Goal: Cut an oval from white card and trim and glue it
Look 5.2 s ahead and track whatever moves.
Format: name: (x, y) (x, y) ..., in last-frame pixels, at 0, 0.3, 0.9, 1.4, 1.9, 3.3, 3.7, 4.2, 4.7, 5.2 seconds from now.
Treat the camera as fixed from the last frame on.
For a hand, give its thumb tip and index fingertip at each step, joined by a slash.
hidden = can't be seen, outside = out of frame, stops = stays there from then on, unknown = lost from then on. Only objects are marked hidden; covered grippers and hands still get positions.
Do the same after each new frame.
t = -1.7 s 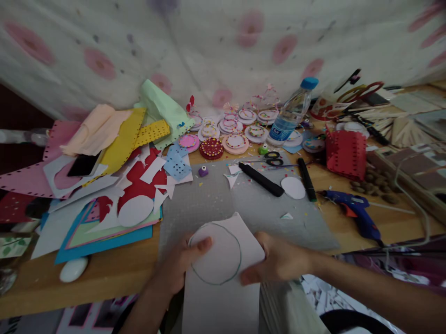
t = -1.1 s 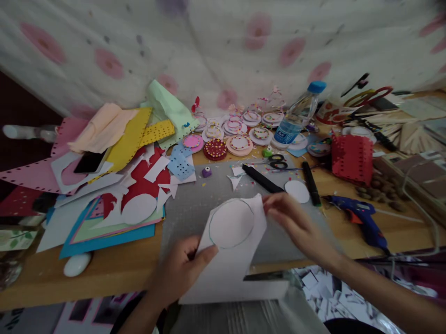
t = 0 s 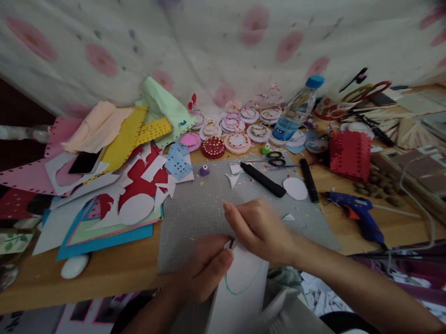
white card sheet: (238, 299) (239, 293) (259, 302) (259, 295) (264, 304) (225, 277) (227, 265) (246, 271) (262, 250) (258, 254)
left hand: (232, 248)/(222, 274) (227, 234)/(235, 262) (249, 286)/(232, 299) (256, 291)/(233, 298) (253, 321)/(281, 296) (219, 224)/(222, 241) (212, 233)/(206, 240) (221, 215)/(226, 231) (238, 239)/(232, 242) (233, 249)/(230, 254)
right hand: (221, 208)/(243, 235) (228, 206)/(244, 234) (232, 203)/(256, 230) (235, 198)/(257, 227) (220, 206)/(241, 234) (237, 189)/(233, 187) (249, 225)/(252, 235) (252, 214)/(264, 229) (217, 184)/(233, 201) (204, 199)/(218, 217)

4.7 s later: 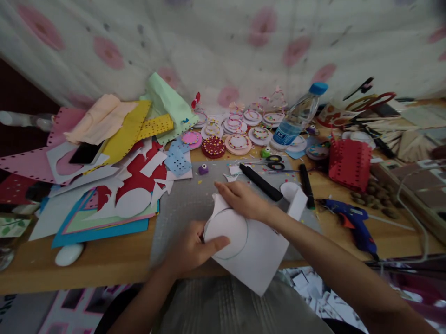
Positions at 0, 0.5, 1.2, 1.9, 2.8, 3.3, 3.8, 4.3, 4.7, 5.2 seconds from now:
white card sheet: (254, 250) (249, 255) (240, 245) (244, 248) (249, 266) (246, 262) (247, 296) (240, 291) (233, 284) (237, 291)
left hand: (230, 238)/(224, 242) (225, 248)/(222, 253) (216, 239)/(218, 221) (221, 242)/(224, 223) (227, 238)/(225, 237) (226, 235)/(223, 239) (232, 258)/(210, 273) (232, 266)/(215, 281) (236, 276)/(229, 282) (234, 271)/(221, 288)
right hand: (214, 183)/(228, 201) (200, 197)/(213, 215) (233, 193)/(249, 218) (235, 195)/(251, 217) (216, 194)/(238, 201) (218, 199)/(235, 205) (231, 226)/(236, 232) (231, 248)/(239, 249) (234, 254)/(240, 269) (224, 241)/(235, 249)

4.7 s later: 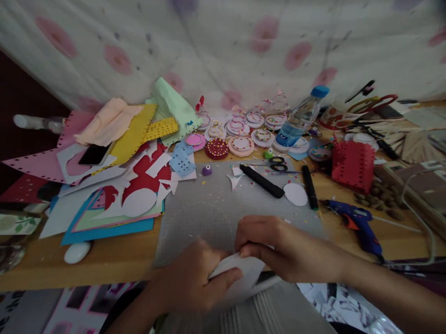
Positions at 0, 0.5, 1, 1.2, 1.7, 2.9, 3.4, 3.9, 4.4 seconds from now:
white card sheet: (238, 280) (243, 287) (247, 261) (247, 269) (262, 302) (263, 310) (250, 283) (232, 262) (218, 268)
white card oval: hidden hidden hidden hidden hidden (232, 293) (233, 241) (230, 222) (263, 182)
left hand: (241, 273)/(235, 279) (240, 268)/(227, 284) (218, 243)/(224, 242) (216, 253)/(227, 241) (243, 274)/(236, 277) (232, 271)/(228, 288) (207, 225)/(232, 248) (221, 235)/(225, 233) (211, 235)/(212, 239)
right hand: (239, 250)/(246, 265) (230, 238)/(240, 246) (250, 215)/(254, 230) (254, 219)/(257, 234) (238, 237)/(256, 244) (250, 314)/(265, 310) (243, 201)/(261, 223) (260, 179)/(252, 195) (264, 184)/(262, 176)

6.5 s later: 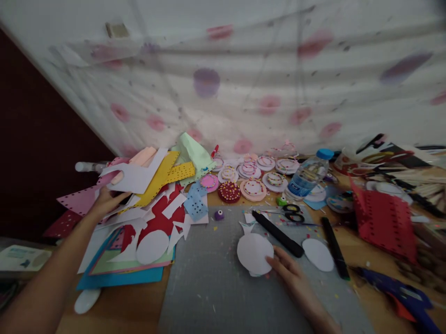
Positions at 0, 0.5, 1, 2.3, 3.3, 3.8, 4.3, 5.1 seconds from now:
black smartphone: (120, 196) (120, 196) hidden (170, 209) (166, 223) stops
right hand: (267, 255)/(259, 249) (269, 255)/(261, 248) (269, 256)/(261, 249) (268, 256)/(273, 240) (157, 244)/(173, 227) (156, 243)/(171, 224) (157, 238)/(170, 225) (249, 272)/(252, 250)

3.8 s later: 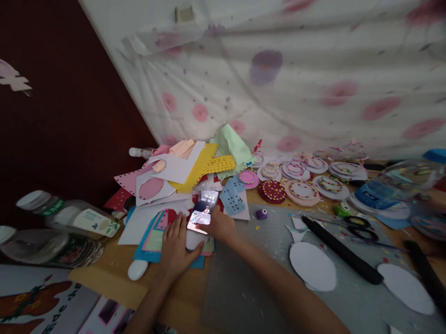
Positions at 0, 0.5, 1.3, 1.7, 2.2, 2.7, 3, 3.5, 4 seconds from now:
left hand: (200, 240)/(187, 214) (199, 239)/(186, 214) (212, 226)/(192, 204) (203, 213)/(191, 206) (178, 212)/(179, 212) (180, 221)/(181, 223) stops
right hand: (197, 227)/(210, 212) (200, 223)/(210, 212) (303, 281)/(310, 257) (306, 279)/(310, 256) (279, 268)/(272, 250) (220, 210)/(219, 199) (219, 211)/(217, 198) (220, 214)/(215, 204) (219, 215)/(213, 204)

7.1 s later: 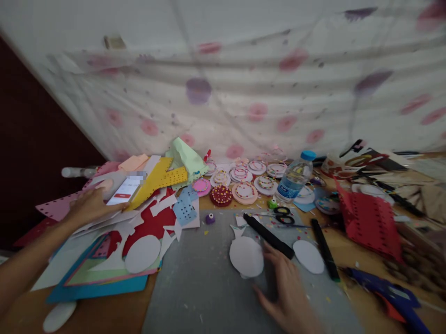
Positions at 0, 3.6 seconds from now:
white card oval: (247, 256) (211, 270)
long black craft knife: (269, 237) (280, 263)
right hand: (259, 282)/(261, 256) (281, 293)/(280, 267)

